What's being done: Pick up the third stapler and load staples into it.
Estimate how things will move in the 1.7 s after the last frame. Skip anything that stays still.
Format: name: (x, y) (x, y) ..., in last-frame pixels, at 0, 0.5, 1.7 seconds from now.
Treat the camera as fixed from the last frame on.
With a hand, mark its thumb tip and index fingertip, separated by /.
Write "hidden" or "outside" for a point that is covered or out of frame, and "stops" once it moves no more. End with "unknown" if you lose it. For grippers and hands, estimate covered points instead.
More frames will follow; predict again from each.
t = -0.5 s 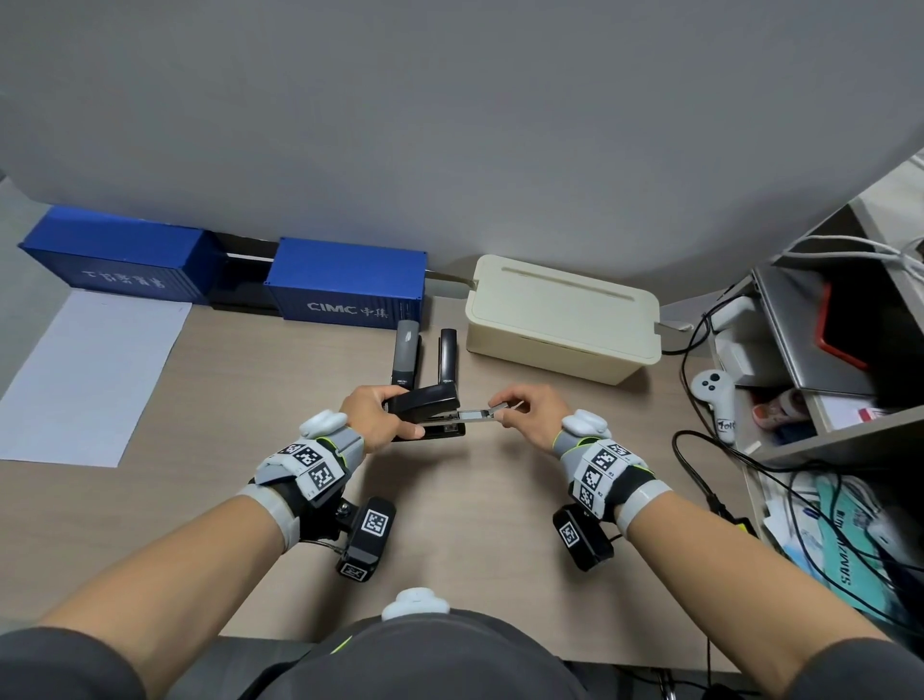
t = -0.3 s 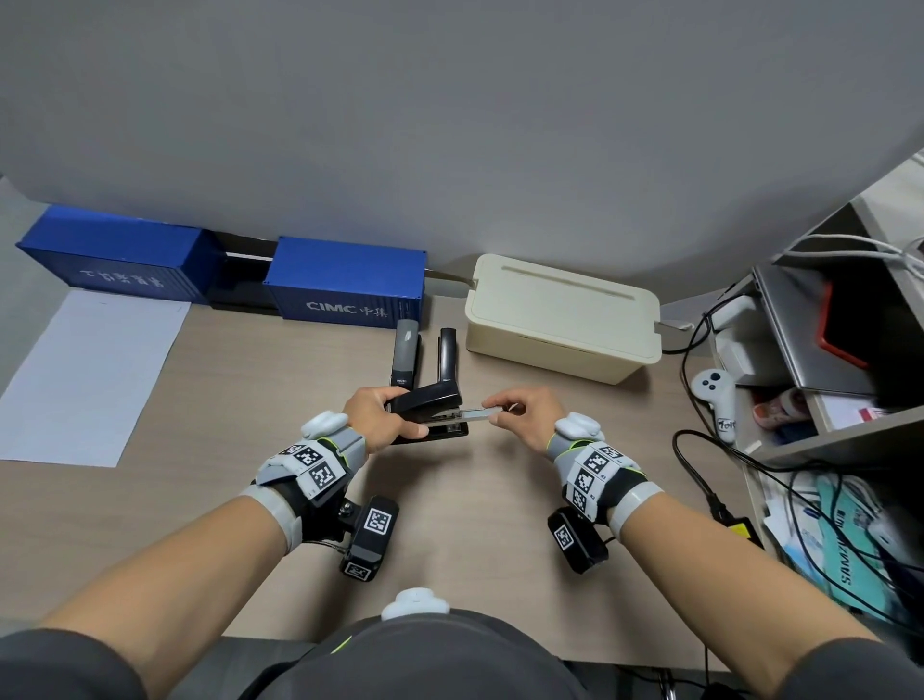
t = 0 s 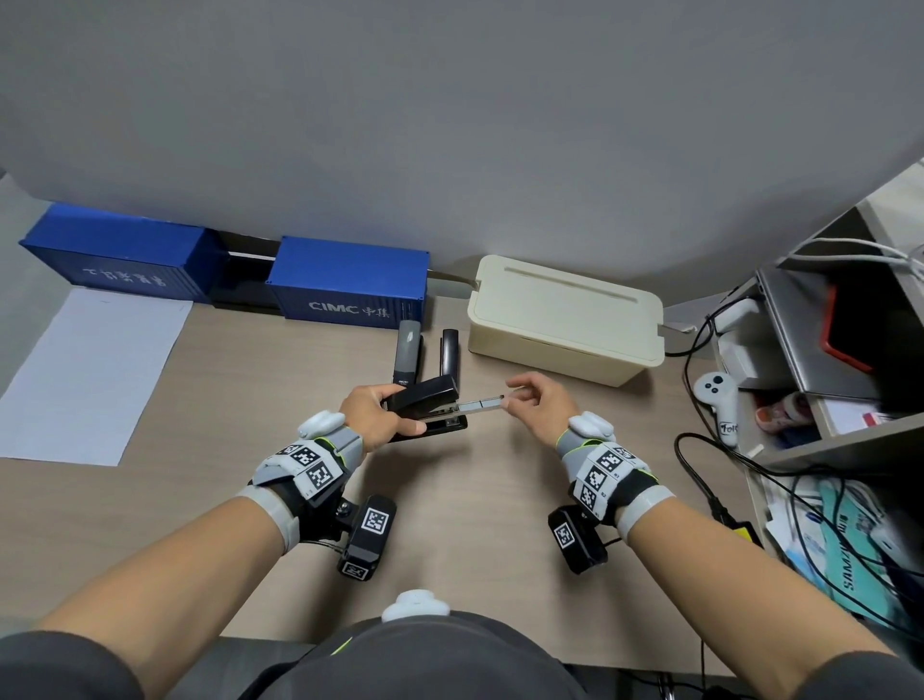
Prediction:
black stapler with metal staple tray: (427, 406) (431, 377) (368, 357)
left hand: (428, 430)/(423, 399) (433, 389)/(426, 372) (381, 365)/(363, 344)
right hand: (500, 404)/(501, 388) (477, 394)/(464, 370) (394, 348)/(423, 335)

